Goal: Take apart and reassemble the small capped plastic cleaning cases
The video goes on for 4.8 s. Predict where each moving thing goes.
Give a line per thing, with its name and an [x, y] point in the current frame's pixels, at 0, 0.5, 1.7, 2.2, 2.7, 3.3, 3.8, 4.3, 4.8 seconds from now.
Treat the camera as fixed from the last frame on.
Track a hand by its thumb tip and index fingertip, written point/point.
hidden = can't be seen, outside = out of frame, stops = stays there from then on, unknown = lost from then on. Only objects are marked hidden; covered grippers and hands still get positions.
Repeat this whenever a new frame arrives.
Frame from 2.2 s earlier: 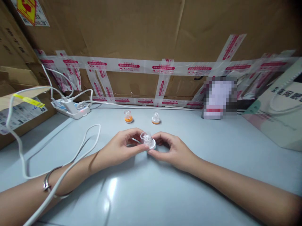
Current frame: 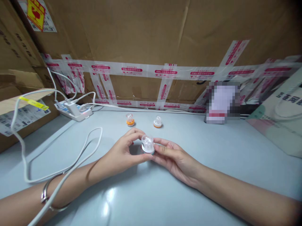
teal-based case with clear cap: [148, 145] [147, 145] [144, 121] stops
clear plastic cap: [158, 120] [158, 120] [158, 120] [157, 123] [151, 156] [151, 153] [148, 149] [134, 134] [133, 134]
white lattice lens basket: [158, 121] [158, 121] [158, 121] [157, 124] [151, 157] stops
round white plastic cover: [158, 124] [158, 124] [158, 124] [157, 127] [151, 162] [153, 158] stops
left hand: [153, 155]/[151, 144] [149, 155]/[148, 143] [142, 144]/[143, 134] [143, 148]/[145, 138] [150, 167]/[162, 147] [154, 159]/[157, 152] [156, 153]/[147, 149] [136, 137]/[137, 127] [153, 160]/[160, 155]
right hand: [153, 145]/[149, 140] [145, 153]/[144, 139] [153, 111]/[158, 100] [155, 130]/[158, 125] [150, 168]/[154, 163] [149, 166]/[151, 165] [151, 167]/[153, 167] [152, 167]/[150, 164] [150, 166]/[151, 164]

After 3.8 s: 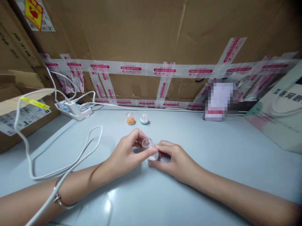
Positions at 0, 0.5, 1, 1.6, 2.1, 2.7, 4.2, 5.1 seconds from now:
clear plastic cap: [148, 145] [134, 131] stops
white lattice lens basket: [152, 151] [152, 152] [152, 151] [149, 142] [147, 150] [150, 158] [149, 152] [149, 152]
small white lattice flap: hidden hidden hidden hidden hidden [153, 159] [155, 158] [160, 154]
round white plastic cover: [153, 154] [152, 155] [152, 155] [152, 153] [156, 140] stops
left hand: [155, 149]/[147, 146] [136, 134]/[137, 124] [153, 156]/[160, 151] [149, 145]/[151, 143] [154, 160]/[147, 149] [152, 166]/[151, 161] [152, 158]/[155, 155] [150, 160]/[153, 151]
right hand: [151, 163]/[153, 162] [152, 163]/[150, 160] [150, 162]/[151, 160] [151, 159]/[148, 156] [157, 145]/[160, 125] [151, 156]/[150, 166] [152, 162]/[157, 162] [157, 152]/[163, 154]

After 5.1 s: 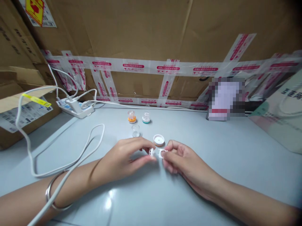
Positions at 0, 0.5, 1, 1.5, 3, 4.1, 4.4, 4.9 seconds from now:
white lattice lens basket: [153, 152] [152, 149] [154, 154] [154, 153] [149, 146] [149, 143] stops
small white lattice flap: [163, 154] [156, 158] [156, 158] [157, 154] [163, 153] [159, 143] stops
round white plastic cover: [159, 139] [159, 139] [159, 139] [159, 139] [161, 136] [156, 162] [155, 160] [132, 151]
orange plastic base: [159, 144] [159, 144] [159, 144] [159, 144] [161, 140] hidden hidden [156, 162]
left hand: [153, 160]/[156, 151] [151, 148]/[158, 144] [153, 157]/[152, 157] [149, 158]/[154, 160] [158, 197]/[169, 170] [158, 170]/[160, 158] [158, 167]/[156, 157] [127, 155]/[136, 149]
right hand: [160, 152]/[166, 154] [157, 157]/[158, 156] [155, 154]/[154, 158] [156, 153]/[159, 159] [160, 140]/[158, 133] [158, 172]/[155, 160] [158, 170]/[155, 161] [159, 168]/[154, 158]

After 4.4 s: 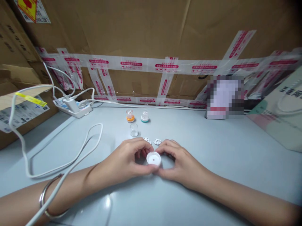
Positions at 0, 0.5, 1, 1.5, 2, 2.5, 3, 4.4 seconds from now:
round white plastic cover: [153, 159] [130, 151] hidden hidden hidden [127, 141] stops
left hand: [156, 166]/[155, 156] [125, 155]/[134, 149] [144, 155]/[145, 156] [152, 163]/[154, 162] [149, 164]/[150, 163] [146, 161]/[146, 164] [139, 158]/[140, 162] [156, 170]/[148, 164]
right hand: [156, 170]/[154, 160] [157, 168]/[152, 158] [153, 170]/[157, 158] [152, 171]/[156, 162] [151, 170]/[158, 164] [154, 169]/[160, 164] [152, 176]/[159, 162] [155, 165]/[158, 167]

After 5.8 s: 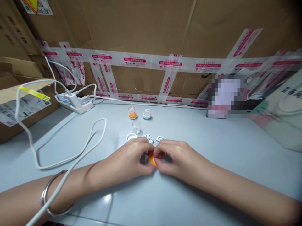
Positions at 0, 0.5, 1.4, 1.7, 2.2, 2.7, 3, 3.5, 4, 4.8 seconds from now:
orange plastic base: [153, 159] [153, 160] [149, 170] [143, 171] [143, 171] [143, 171] [145, 164] [153, 149] [153, 152] [153, 153]
left hand: [151, 164]/[154, 161] [154, 164]/[154, 161] [147, 179]/[153, 168] [142, 184]/[145, 169] [154, 156]/[155, 156] [145, 192]/[151, 166] [143, 171]/[149, 163] [152, 155]/[158, 148] [152, 158]/[158, 150] [153, 159]/[156, 150]
right hand: [160, 160]/[156, 162] [157, 157]/[152, 162] [170, 151]/[170, 155] [170, 151]/[168, 155] [169, 149]/[166, 152] [169, 152]/[172, 153] [170, 153]/[173, 151] [169, 154]/[172, 151] [168, 153]/[171, 151] [170, 149]/[167, 154]

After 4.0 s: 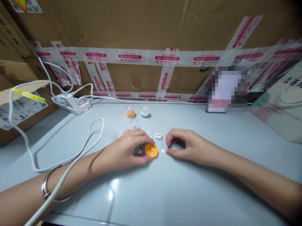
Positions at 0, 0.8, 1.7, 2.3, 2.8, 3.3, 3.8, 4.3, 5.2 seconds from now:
small white gear: [163, 151] [163, 151] [157, 152] [153, 153] stops
left hand: [151, 156]/[156, 147] [152, 157]/[155, 148] [154, 161]/[155, 152] [154, 160]/[154, 152] [154, 160]/[155, 151] [154, 160]/[156, 150] [147, 154]/[154, 155] [148, 155]/[155, 156] [148, 157]/[156, 160]
right hand: [167, 151]/[170, 148] [169, 146]/[166, 151] [157, 155]/[153, 159] [157, 154]/[154, 152] [156, 154]/[155, 152] [159, 155]/[156, 152] [162, 158]/[155, 156] [162, 158]/[154, 155] [164, 159]/[153, 158]

